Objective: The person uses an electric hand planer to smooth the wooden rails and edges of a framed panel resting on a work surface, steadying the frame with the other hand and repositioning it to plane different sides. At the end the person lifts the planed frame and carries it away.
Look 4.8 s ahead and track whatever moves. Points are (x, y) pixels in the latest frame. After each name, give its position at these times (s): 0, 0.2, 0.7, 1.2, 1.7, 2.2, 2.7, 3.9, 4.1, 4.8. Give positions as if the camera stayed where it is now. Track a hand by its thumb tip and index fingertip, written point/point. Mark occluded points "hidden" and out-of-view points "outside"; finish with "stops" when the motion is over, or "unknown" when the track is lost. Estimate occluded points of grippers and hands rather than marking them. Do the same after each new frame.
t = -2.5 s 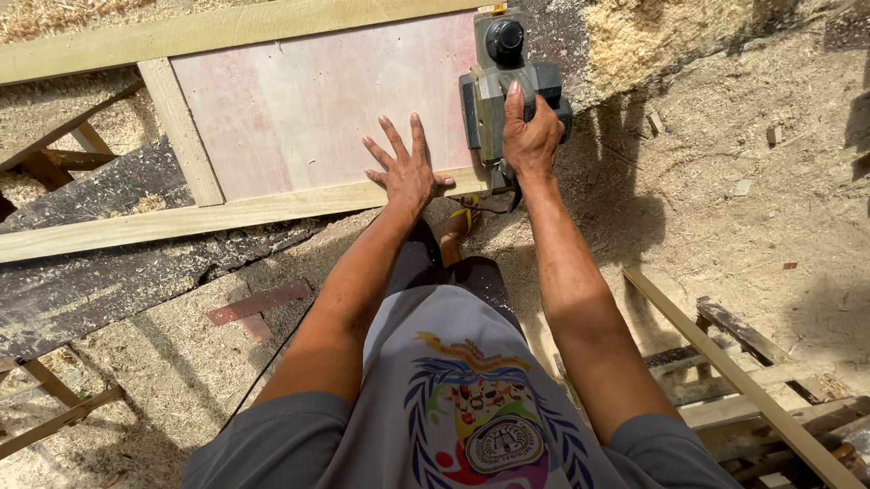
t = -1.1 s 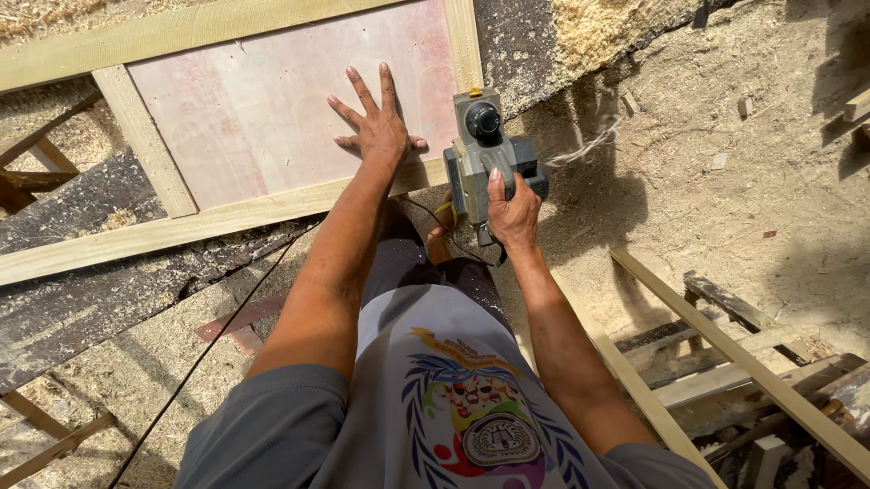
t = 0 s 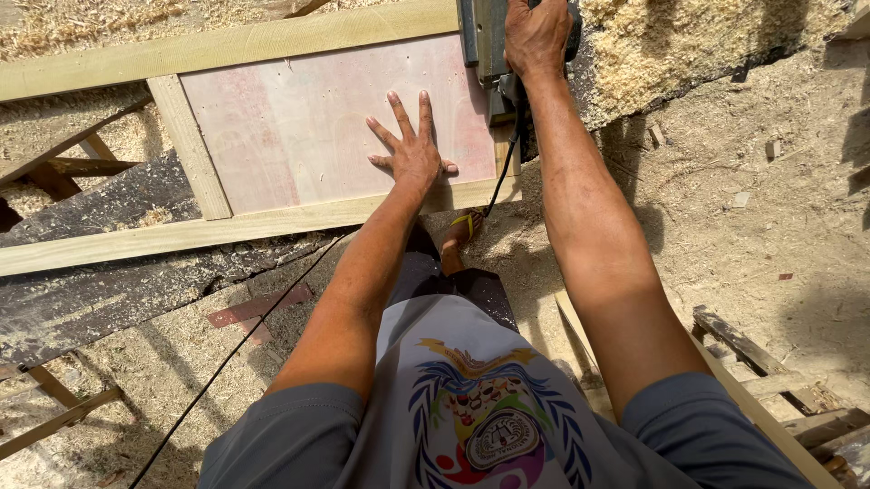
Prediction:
grey electric hand planer: (498, 34) (510, 82) (519, 245) (517, 176) (513, 106) (492, 28) (522, 154) (519, 208) (520, 186) (511, 105)
right hand: outside (514, 49)/(520, 80) (522, 260)/(534, 255) (521, 187)/(527, 192) (519, 98)/(521, 115) outside/(515, 7) (523, 153)/(527, 166) (518, 219)/(526, 223) (517, 198)/(527, 203) (513, 102)/(518, 113)

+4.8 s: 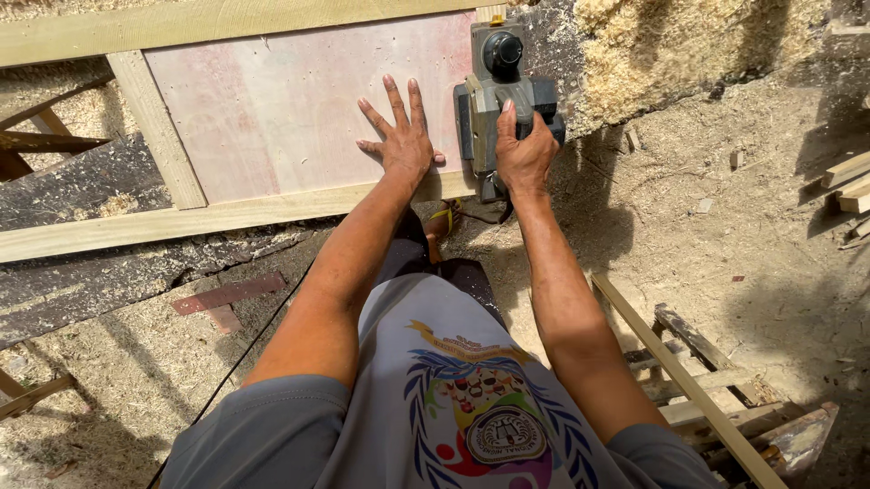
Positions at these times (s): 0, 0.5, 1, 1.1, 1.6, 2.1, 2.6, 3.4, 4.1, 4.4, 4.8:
grey electric hand planer: (503, 106) (491, 11) (517, 105) (525, 148) (527, 258) (495, 251) (502, 196) (508, 68) (509, 196) (496, 262) (500, 220)
left hand: (447, 161)/(412, 82) (449, 162)/(414, 84) (447, 176)/(415, 91) (445, 183)/(416, 99) (441, 167)/(420, 83) (444, 166)/(422, 83) (449, 174)/(427, 90) (451, 176)/(429, 93) (445, 169)/(422, 85) stops
right hand: (506, 104)/(510, 114) outside (534, 95)/(525, 121) (541, 145)/(530, 165) (523, 267)/(528, 272) (492, 266)/(499, 268) (501, 208)/(507, 216) (515, 50)/(516, 73) (506, 206)/(512, 212) (493, 277)/(501, 277) (496, 238)/(501, 243)

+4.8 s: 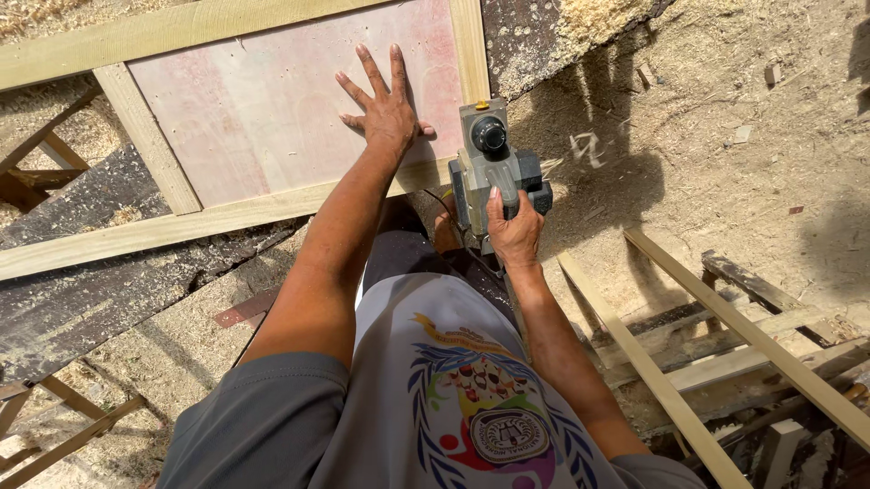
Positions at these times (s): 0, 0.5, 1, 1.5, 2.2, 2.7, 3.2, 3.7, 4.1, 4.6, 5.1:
grey electric hand planer: (496, 174) (489, 116) (474, 31) outside (542, 27) (519, 50) (550, 7) (553, 7) (526, 23) (524, 27) (525, 69)
left hand: (434, 133)/(392, 46) (440, 135)/(396, 48) (440, 135)/(398, 50) (442, 134)/(400, 50) (419, 189)/(385, 146) (441, 164)/(400, 148) (476, 99)/(444, 85) (456, 101)/(428, 83) (446, 121)/(406, 101) (435, 135)/(388, 130) (454, 162)/(411, 163)
right hand: (493, 193)/(502, 198) (488, 127)/(499, 133) (476, 14)/(484, 33) outside (544, 16)/(554, 47) (534, 38)/(544, 55) outside/(573, 12) outside/(583, 9) (540, 7)/(547, 23) (540, 40)/(549, 20) (547, 85)/(544, 52)

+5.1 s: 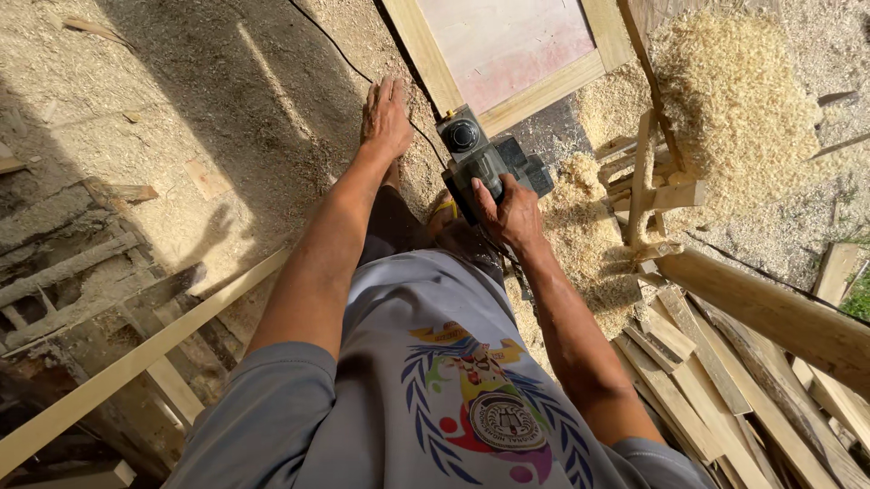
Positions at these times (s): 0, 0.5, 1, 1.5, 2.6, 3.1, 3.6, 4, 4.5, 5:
grey electric hand planer: (485, 166) (460, 119) (451, 101) (411, 9) (447, 73) (505, 186) (478, 152) (462, 124) (447, 92) outside
left hand: (399, 119)/(397, 71) (385, 123)/(373, 82) (388, 120)/(376, 78) (355, 91)/(347, 44) (384, 88)/(374, 51) (417, 127)/(426, 78) (393, 123)/(394, 72) (391, 116)/(383, 65) (388, 110)/(385, 64) (356, 78)/(342, 25)
right hand: (474, 183)/(495, 183) (453, 134)/(473, 147) (446, 115)/(465, 127) (405, 13)/(431, 33) (437, 73)/(465, 94) (497, 201)/(516, 202) (469, 169)/(489, 176) (455, 142)/(473, 152) (441, 109)/(461, 122) outside/(417, 8)

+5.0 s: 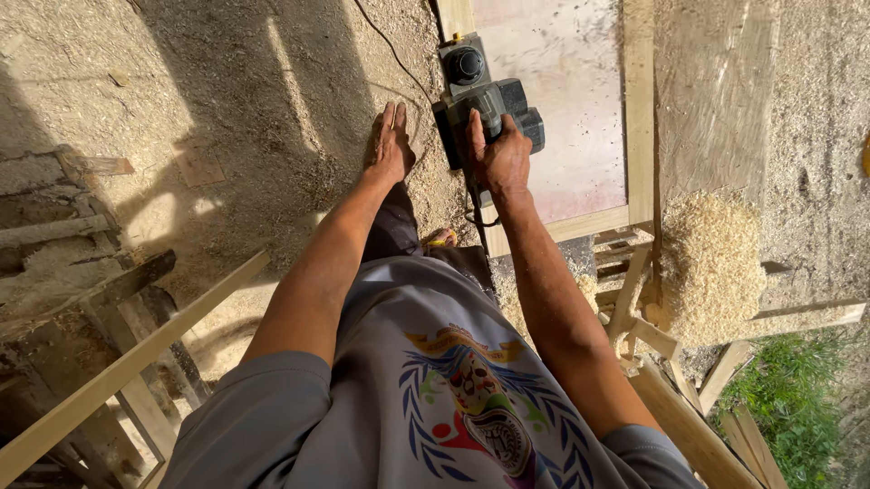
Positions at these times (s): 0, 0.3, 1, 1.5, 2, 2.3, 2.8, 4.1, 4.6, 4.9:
grey electric hand planer: (480, 111) (471, 45) (494, 30) (493, 5) outside outside outside outside outside outside
wooden frame with pinkish plywood panel: (551, 65) (551, 65) (551, 65) (551, 65) (551, 65) (551, 65) (551, 65) (534, 12) outside (533, 3)
left hand: (403, 146)/(402, 95) (395, 103)/(393, 62) outside outside outside outside outside outside outside outside
right hand: (473, 112)/(489, 129) (462, 39)/(481, 67) (489, 8)/(498, 46) outside/(487, 6) outside outside/(381, 4) outside outside outside outside/(385, 10)

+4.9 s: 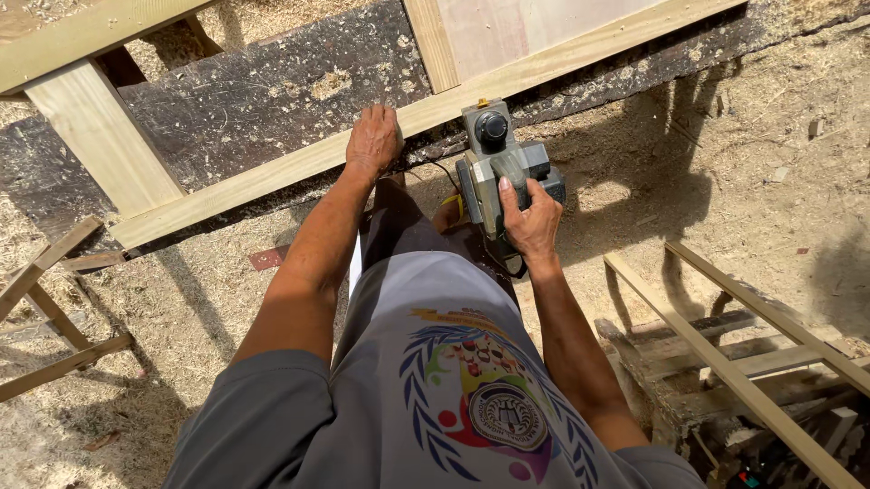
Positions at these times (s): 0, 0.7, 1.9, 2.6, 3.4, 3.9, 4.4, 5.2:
grey electric hand planer: (503, 174) (464, 114) outside (502, 56) (534, 107) (477, 131) (463, 92) (440, 23)
wooden frame with pinkish plywood panel: (446, 27) (435, 16) (433, 1) stops
left hand: (391, 126)/(388, 111) (393, 127)/(394, 98) (400, 139)/(398, 101) (410, 128)/(390, 100) (413, 123)/(393, 92) (392, 121)/(397, 96) (396, 123)/(401, 101) (406, 121)/(408, 106)
right hand: (504, 179)/(512, 190) (462, 122)/(476, 128) outside (500, 45)/(510, 55) (529, 124)/(539, 125) (477, 146)/(490, 147) (463, 108)/(477, 114) (436, 23)/(454, 36)

